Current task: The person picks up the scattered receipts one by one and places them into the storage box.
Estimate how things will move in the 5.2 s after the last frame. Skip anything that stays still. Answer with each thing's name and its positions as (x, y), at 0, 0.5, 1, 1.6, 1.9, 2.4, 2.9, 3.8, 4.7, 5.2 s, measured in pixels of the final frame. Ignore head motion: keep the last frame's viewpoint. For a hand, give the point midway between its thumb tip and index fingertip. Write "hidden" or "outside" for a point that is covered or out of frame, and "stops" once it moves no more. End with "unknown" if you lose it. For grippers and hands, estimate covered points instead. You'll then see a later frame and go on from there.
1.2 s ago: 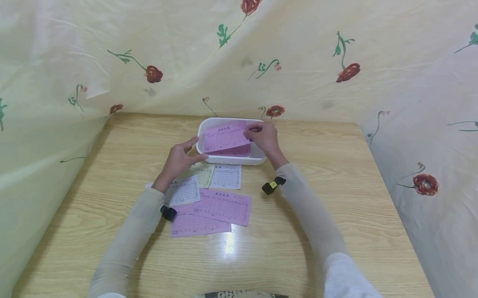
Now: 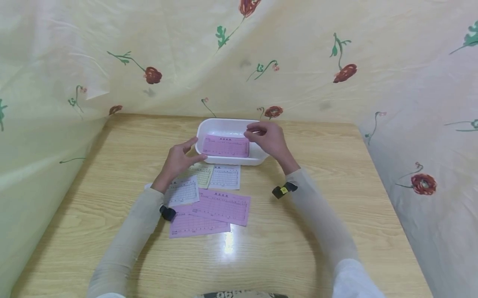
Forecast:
pink receipt: (221, 207) (221, 207) (221, 207) (221, 207) (221, 207) (221, 207) (220, 207) (224, 203) (227, 199) (232, 193)
right hand: (253, 132) (261, 147) (267, 168) (264, 187) (261, 194) (258, 200) (254, 199) (255, 190) (257, 191) (262, 185)

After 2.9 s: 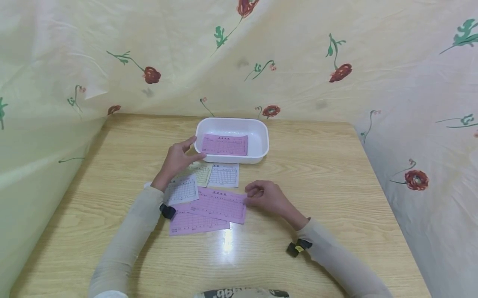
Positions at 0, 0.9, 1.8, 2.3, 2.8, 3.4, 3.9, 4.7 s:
pink receipt: (219, 205) (223, 201) (227, 197) (231, 191) (240, 183) (250, 168) (248, 143) (242, 125)
right hand: (253, 197) (254, 187) (256, 188) (261, 182) (267, 174) (274, 157) (273, 131) (263, 113)

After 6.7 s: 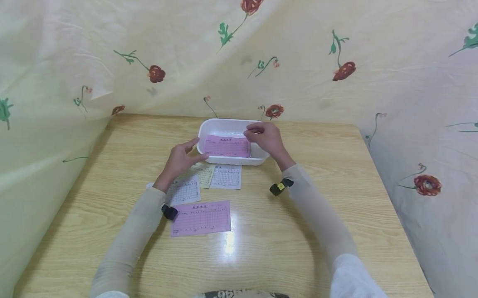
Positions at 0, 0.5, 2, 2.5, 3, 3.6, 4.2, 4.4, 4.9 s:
right hand: (253, 131) (257, 140) (237, 177) (234, 192) (229, 198) (228, 199) (229, 200) (229, 199) (230, 195)

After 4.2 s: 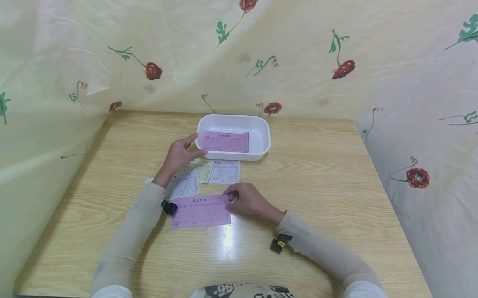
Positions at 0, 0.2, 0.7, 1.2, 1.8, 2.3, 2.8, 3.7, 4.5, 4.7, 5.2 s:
pink receipt: (201, 212) (201, 211) (206, 213) (211, 208) (222, 193) (229, 161) (232, 135) (230, 129) (225, 136) (223, 139) (226, 140)
right hand: (234, 203) (233, 202) (235, 199) (239, 191) (252, 176) (263, 147) (266, 125) (259, 120) (250, 126) stops

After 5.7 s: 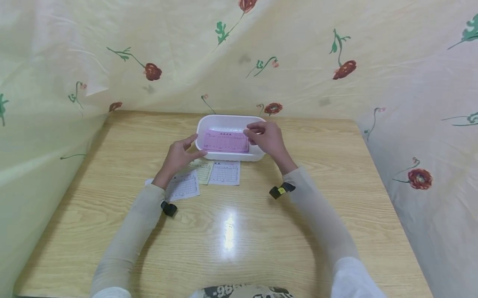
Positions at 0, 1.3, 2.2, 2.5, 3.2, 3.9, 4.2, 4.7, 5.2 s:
white receipt: (224, 172) (224, 172) (224, 172) (222, 180) (222, 178) (221, 162) (222, 162) (224, 163) (232, 161)
right hand: (253, 130) (250, 166) (247, 171) (245, 171) (243, 169) (245, 163) (246, 161) (254, 157) (265, 152)

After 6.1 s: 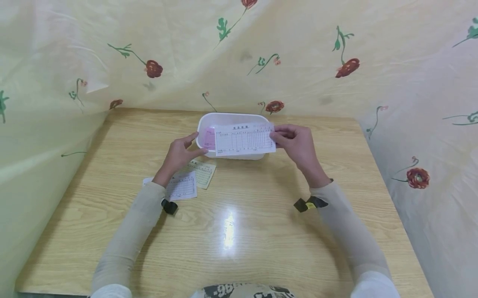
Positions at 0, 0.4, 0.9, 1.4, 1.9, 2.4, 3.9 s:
white receipt: (245, 139) (242, 124) (235, 121) (230, 129) (226, 134) (226, 141) (227, 140)
right hand: (279, 132) (276, 119) (267, 117) (258, 124) (254, 128) (252, 129) (235, 157)

